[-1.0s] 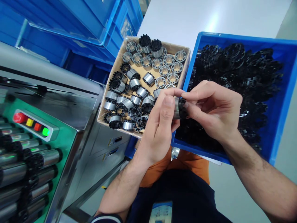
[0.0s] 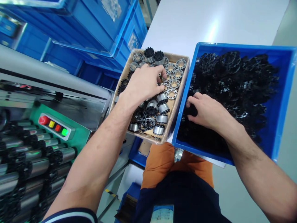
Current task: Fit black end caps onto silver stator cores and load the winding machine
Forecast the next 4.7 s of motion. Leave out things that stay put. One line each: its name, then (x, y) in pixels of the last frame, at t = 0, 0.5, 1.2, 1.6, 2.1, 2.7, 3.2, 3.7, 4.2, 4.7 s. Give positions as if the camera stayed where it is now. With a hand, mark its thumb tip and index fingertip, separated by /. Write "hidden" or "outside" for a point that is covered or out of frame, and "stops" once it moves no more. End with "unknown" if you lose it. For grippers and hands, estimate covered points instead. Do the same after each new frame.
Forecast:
silver stator core: hidden (162, 56) (160, 114) (167, 119) (170, 117) (170, 118) (159, 120) (167, 127) (169, 133) (172, 132)
silver stator core: hidden (161, 78) hidden hidden (171, 132) (171, 133) (169, 127) (168, 121) (167, 116) (172, 113)
black end cap: hidden hidden (197, 98) (186, 112) (177, 116) (178, 119) (171, 119) (166, 120) hidden hidden
black end cap: hidden hidden (209, 90) (197, 104) (200, 112) (200, 120) (199, 105) (197, 109) (177, 117) (177, 117)
left hand: (162, 89)/(166, 82) (163, 72)/(158, 65) (183, 115)/(174, 109) (200, 129)/(180, 119) (174, 105)/(179, 96) (169, 106)/(180, 98) (170, 109)/(177, 116) (185, 116)/(181, 115) (160, 99)/(172, 109) (175, 108)/(182, 105)
right hand: (190, 115)/(188, 109) (186, 113)/(188, 101) (190, 90)/(198, 92) (181, 116)/(180, 104) (176, 113)/(175, 110) (177, 114)/(173, 116) (176, 108)/(191, 100) (174, 125)/(189, 110) (176, 119)/(174, 111) (174, 116)/(166, 116)

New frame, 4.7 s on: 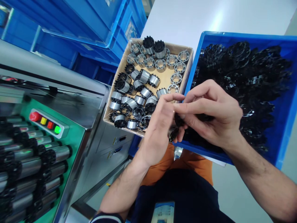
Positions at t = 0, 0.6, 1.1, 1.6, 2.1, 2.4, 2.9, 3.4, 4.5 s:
silver stator core: hidden hidden (123, 125) (146, 126) (139, 204) hidden hidden outside outside
black end cap: hidden hidden (200, 102) (166, 126) (151, 221) hidden hidden outside hidden
black end cap: hidden hidden (218, 92) (190, 138) hidden hidden hidden hidden outside
left hand: (178, 106)/(185, 102) (166, 92)/(150, 70) (108, 94)/(141, 114) (133, 111)/(158, 119) (108, 202)/(160, 182) unknown
right hand: (176, 115)/(167, 115) (195, 121)/(194, 118) (191, 101)/(199, 95) (155, 145)/(174, 136) unknown

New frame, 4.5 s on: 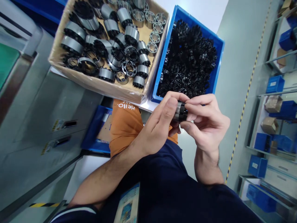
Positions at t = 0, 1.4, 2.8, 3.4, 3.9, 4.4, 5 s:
silver stator core: hidden hidden (167, 107) (165, 89) (172, 95) (172, 87) (174, 90)
silver stator core: hidden hidden (164, 118) (165, 103) (168, 101) (172, 99) (172, 101)
black end cap: hidden hidden hidden (194, 86) (193, 80) (178, 87) (178, 89)
black end cap: hidden hidden hidden hidden (203, 81) (192, 90) (192, 91)
left hand: (178, 94)/(189, 105) (150, 40)/(152, 40) (178, 97)/(168, 107) (171, 76)/(169, 88) (186, 103)/(177, 93) (173, 85)/(181, 79) (174, 82)/(183, 83)
right hand: (175, 124)/(186, 107) (172, 91)/(171, 81) (180, 89)/(175, 85) (184, 83)/(178, 77) (190, 76)/(191, 72) (183, 87)/(181, 84) (184, 91)/(178, 89)

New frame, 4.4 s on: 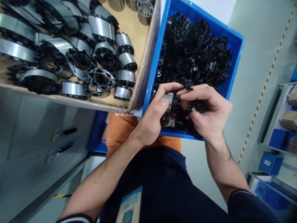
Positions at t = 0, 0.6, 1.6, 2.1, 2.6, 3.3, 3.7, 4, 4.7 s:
silver stator core: (168, 103) (170, 106) (158, 105) (171, 100) (169, 105) (171, 104) (170, 104) (170, 106) (151, 60)
silver stator core: (168, 120) (167, 124) (162, 122) (166, 121) (164, 125) (166, 125) (166, 125) (166, 125) hidden
black end cap: (176, 103) (176, 107) hidden hidden hidden (164, 101) (164, 102) (159, 92) (140, 59)
black end cap: (197, 108) (194, 112) (226, 107) (184, 102) (175, 108) (176, 105) (176, 104) (176, 108) hidden
black end cap: (188, 85) (193, 90) (240, 75) (208, 78) (191, 87) (194, 90) (196, 95) (192, 93) (209, 93)
black end cap: hidden hidden (247, 99) hidden hidden hidden hidden (198, 115) (213, 108)
left hand: (168, 102)/(182, 88) (169, 98)/(184, 93) (165, 79)/(170, 102) (170, 95)/(182, 90) (164, 95)/(180, 86) (170, 100)/(184, 91) (176, 99)/(185, 91) (173, 97)/(187, 93) (169, 68)/(156, 50)
right hand: (183, 101)/(180, 100) (184, 112)/(176, 108) (218, 87)/(235, 87) (183, 98)/(182, 90) (184, 100)/(177, 103) (185, 99)/(175, 99) (183, 102)/(178, 99) (184, 103)/(176, 105) (194, 97)/(207, 86)

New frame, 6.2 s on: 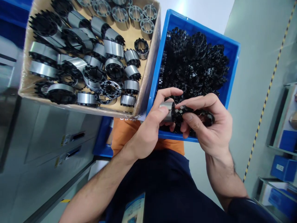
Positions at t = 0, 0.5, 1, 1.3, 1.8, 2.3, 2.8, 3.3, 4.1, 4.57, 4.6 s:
silver stator core: (167, 111) (175, 120) (177, 125) (175, 126) (167, 115) (160, 127) (167, 123) (173, 122) (149, 79) hidden hidden
black end cap: (177, 113) (184, 121) (185, 126) (182, 125) (175, 115) (165, 133) hidden hidden (141, 80) hidden hidden
black end cap: (206, 118) (210, 123) (208, 126) (207, 129) (196, 121) (189, 129) (190, 122) (181, 123) hidden hidden hidden
left hand: (172, 102)/(181, 96) (174, 110)/(190, 99) (177, 114)/(193, 109) (176, 112)/(194, 114) (178, 109)/(178, 105) (192, 135)/(178, 130) (170, 112)/(178, 119) (178, 116)/(182, 108) (172, 82)/(160, 66) (153, 34)/(150, 24) (153, 35)/(152, 25)
right hand: (181, 113)/(184, 109) (183, 115)/(185, 117) (191, 123)/(185, 129) (195, 118)/(186, 113) (192, 124)/(187, 117) (167, 139)/(166, 120) (185, 117)/(183, 107) (183, 117)/(176, 118) (181, 105)/(179, 87) (176, 108)/(171, 105) (175, 107)/(170, 105)

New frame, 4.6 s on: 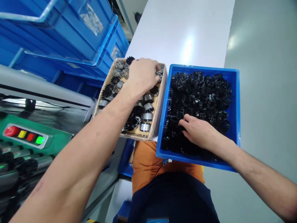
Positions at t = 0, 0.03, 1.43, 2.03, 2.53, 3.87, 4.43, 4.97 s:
silver stator core: hidden hidden (158, 135) (164, 144) (164, 155) (166, 161) (165, 165) (165, 165)
silver stator core: hidden hidden (159, 153) hidden hidden hidden (167, 149) (169, 149)
black end cap: hidden hidden (193, 123) (187, 143) (180, 154) hidden (175, 151) (172, 151)
left hand: (161, 80)/(159, 75) (161, 80)/(160, 75) (164, 131)/(167, 126) (184, 152)/(177, 147) (178, 161)/(177, 153) (191, 164)/(180, 160) (161, 139)/(176, 143) (165, 143)/(179, 143)
right hand: (185, 129)/(181, 126) (184, 129)/(180, 127) (179, 120)/(187, 122) (171, 149)/(172, 142) (179, 148)/(179, 146) unknown

